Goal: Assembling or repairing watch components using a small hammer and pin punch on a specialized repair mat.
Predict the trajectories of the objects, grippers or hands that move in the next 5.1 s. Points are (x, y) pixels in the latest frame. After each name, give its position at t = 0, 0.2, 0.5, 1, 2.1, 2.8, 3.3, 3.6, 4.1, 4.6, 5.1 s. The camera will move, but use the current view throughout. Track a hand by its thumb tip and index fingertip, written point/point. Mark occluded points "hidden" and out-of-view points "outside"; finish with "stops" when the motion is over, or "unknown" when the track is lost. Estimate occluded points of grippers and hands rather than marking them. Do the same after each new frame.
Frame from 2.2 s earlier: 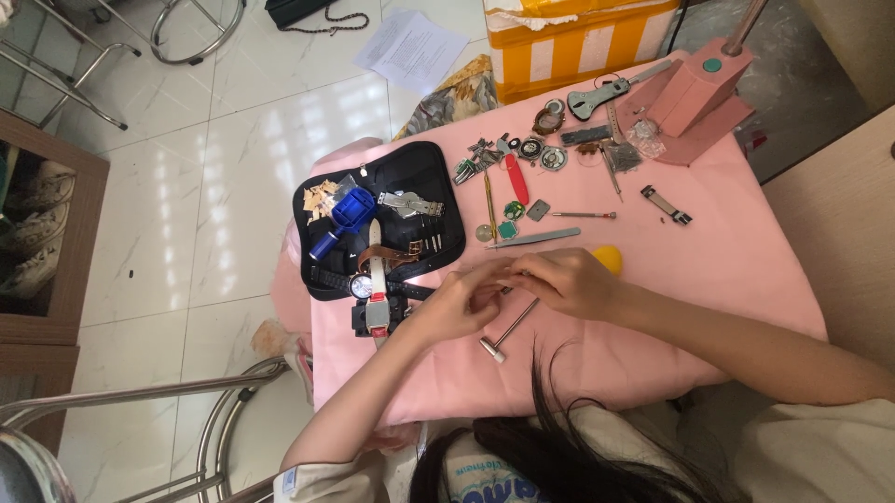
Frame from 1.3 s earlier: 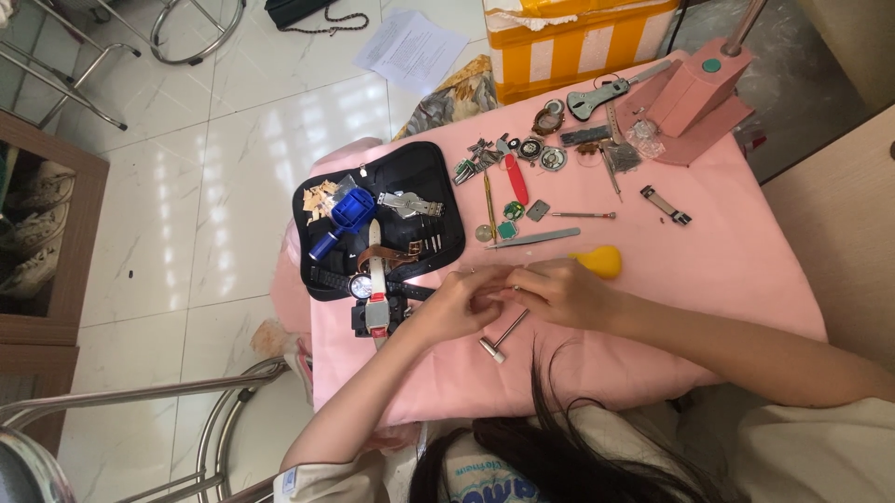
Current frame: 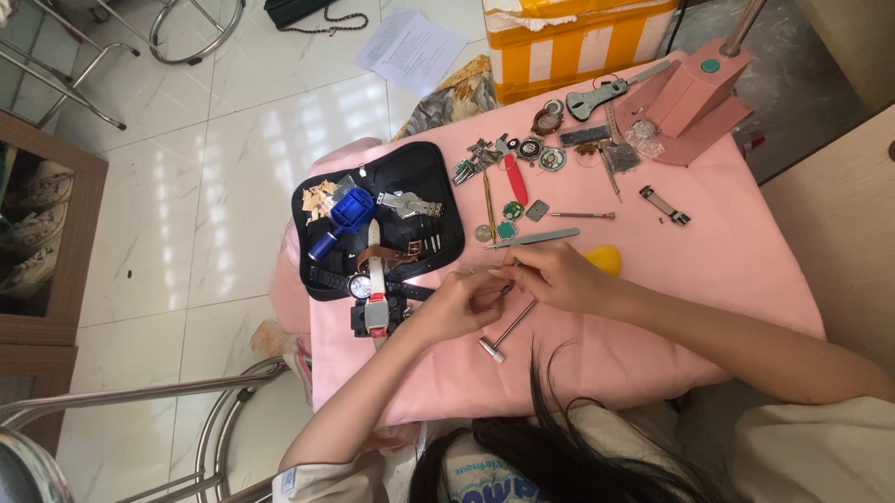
small watchmaker's hammer: (520, 319) (520, 319) (520, 319) (520, 319) (520, 319) (520, 319) (520, 319) (520, 319) (543, 333) (547, 336) (588, 292)
left hand: (497, 308)/(509, 287) (498, 307)/(509, 281) (498, 307)/(513, 279) (494, 308)/(506, 281) (493, 302)/(515, 284) (501, 307)/(518, 281) (506, 298)/(515, 287) (512, 293)/(518, 284) (520, 290)/(521, 280) (518, 290)/(522, 281) (507, 291)/(520, 282)
right hand: (507, 270)/(511, 274) (511, 273)/(510, 281) (518, 269)/(520, 283) (512, 289)/(497, 280) (510, 286)/(513, 285) (512, 296)/(512, 296) (509, 290)/(504, 291) (527, 292)/(514, 255) (574, 303)/(576, 291) (578, 329)/(581, 320) (641, 288)/(638, 285)

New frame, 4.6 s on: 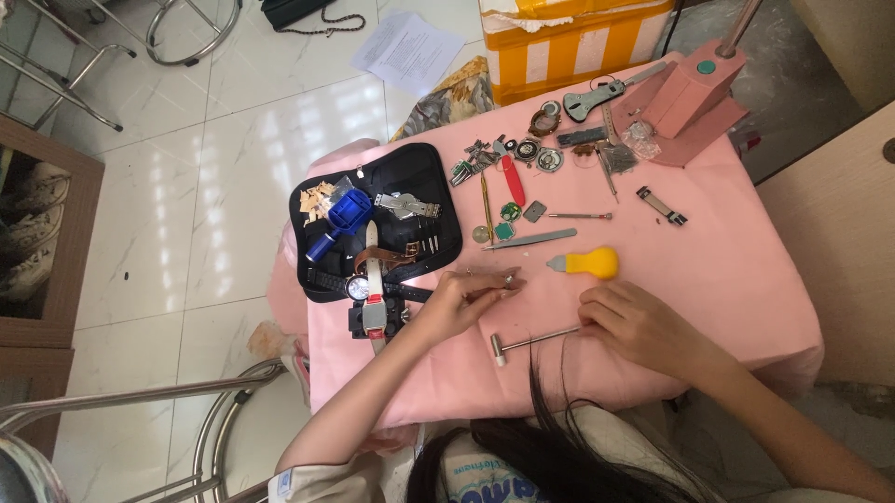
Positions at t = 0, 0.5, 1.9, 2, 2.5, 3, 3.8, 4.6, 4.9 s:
small watchmaker's hammer: (544, 337) (584, 293) (555, 279) (555, 280) (559, 270) (559, 268) (579, 231) (565, 266) (563, 267)
small metal pin punch: (509, 279) (509, 280) (512, 285) (512, 285) (509, 283) (508, 282) (504, 255) (484, 271) (484, 275)
left hand: (515, 292)/(519, 283) (504, 292)/(517, 283) (506, 295)/(511, 288) (502, 292)/(510, 288) (509, 291)/(517, 282) (510, 291)/(517, 283) (495, 269)/(508, 257) (486, 284)/(493, 280) (487, 288)/(492, 282)
right hand: (575, 330)/(578, 321) (638, 289)/(635, 286) (605, 279)/(598, 282) (605, 279)/(597, 282) (606, 273)/(599, 276) (607, 273)/(600, 273) (621, 246)/(617, 246) (598, 278)/(583, 286) (597, 278)/(584, 289)

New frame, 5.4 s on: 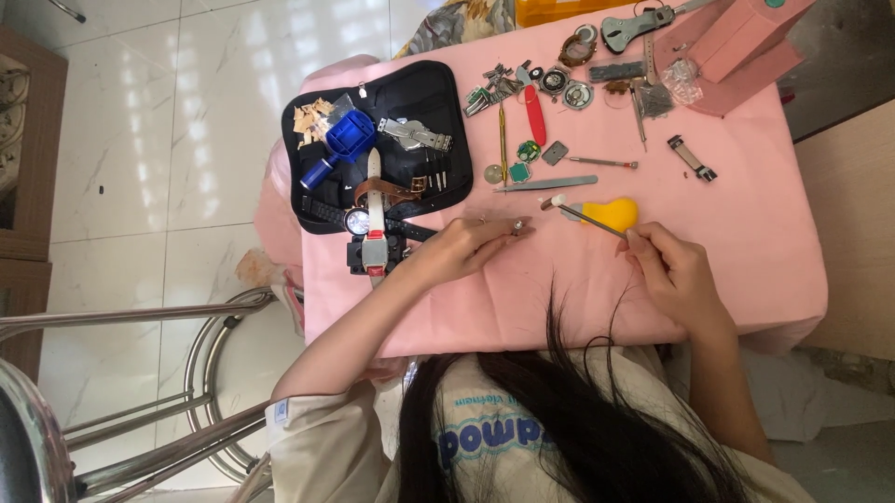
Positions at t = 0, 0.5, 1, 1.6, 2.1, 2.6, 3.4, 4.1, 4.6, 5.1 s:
small watchmaker's hammer: (596, 222) (636, 165) (515, 230) (531, 220) (527, 222) (524, 227) (546, 202) hidden hidden outside
small metal pin punch: (519, 225) (524, 225) hidden hidden hidden hidden (531, 234) (534, 231) (514, 246) (523, 239)
left hand: (514, 238)/(524, 231) (520, 239)/(530, 228) (515, 242)/(525, 235) (501, 247)/(525, 226) (502, 252)/(520, 230) (507, 257)/(516, 239) (519, 239)/(531, 233) (525, 239)/(532, 230) (511, 257)/(520, 245) (522, 252)/(530, 237)
right hand: (631, 231)/(619, 244) (601, 221)/(606, 212) (521, 240)/(522, 219) (546, 227)/(537, 220) (544, 227)/(539, 223) (545, 229)/(537, 225) (570, 217)/(559, 224) (762, 487)/outside unknown

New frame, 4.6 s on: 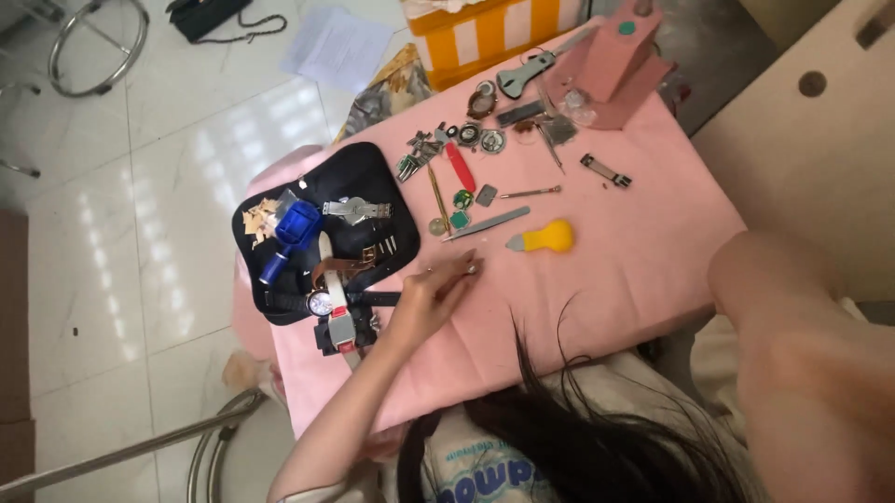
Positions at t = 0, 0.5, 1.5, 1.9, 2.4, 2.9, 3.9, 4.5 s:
small watchmaker's hammer: hidden (821, 359) (505, 262) (499, 272) (500, 273) (496, 281) (490, 272) (539, 240)
small metal pin punch: (473, 268) (481, 260) (510, 243) (506, 247) (508, 248) (506, 254) (503, 250) hidden
left hand: (472, 279)/(478, 266) (481, 273)/(487, 258) (485, 277)/(500, 244) (487, 272)/(504, 237) (490, 274)/(508, 237) (478, 279)/(494, 254) (492, 261)/(502, 253) (489, 257)/(491, 251)

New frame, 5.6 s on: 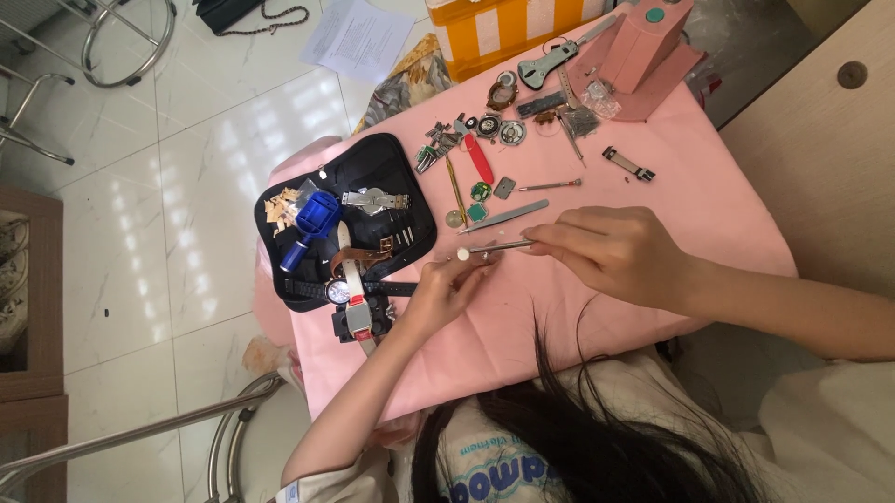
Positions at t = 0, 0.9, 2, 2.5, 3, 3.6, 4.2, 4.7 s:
small watchmaker's hammer: (509, 246) (520, 258) (525, 260) (523, 261) (519, 260) (517, 245) (509, 250) (509, 250)
right hand: (536, 247)/(532, 240) (543, 249)/(539, 250) (549, 259)/(544, 254) (548, 257)/(547, 252) (540, 254)/(541, 251) (538, 244)/(535, 242) (531, 241)/(528, 243) (531, 246)/(527, 247)

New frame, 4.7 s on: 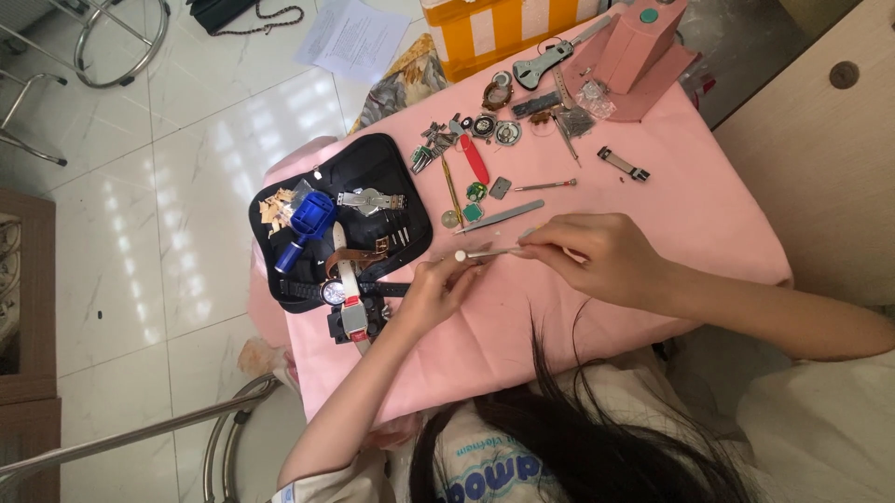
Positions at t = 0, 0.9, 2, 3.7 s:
small watchmaker's hammer: (503, 251) (507, 234) (461, 255) (488, 295)
right hand: (524, 247)/(521, 248) (518, 232)/(514, 229) (470, 257)/(465, 246) (471, 262)/(471, 258)

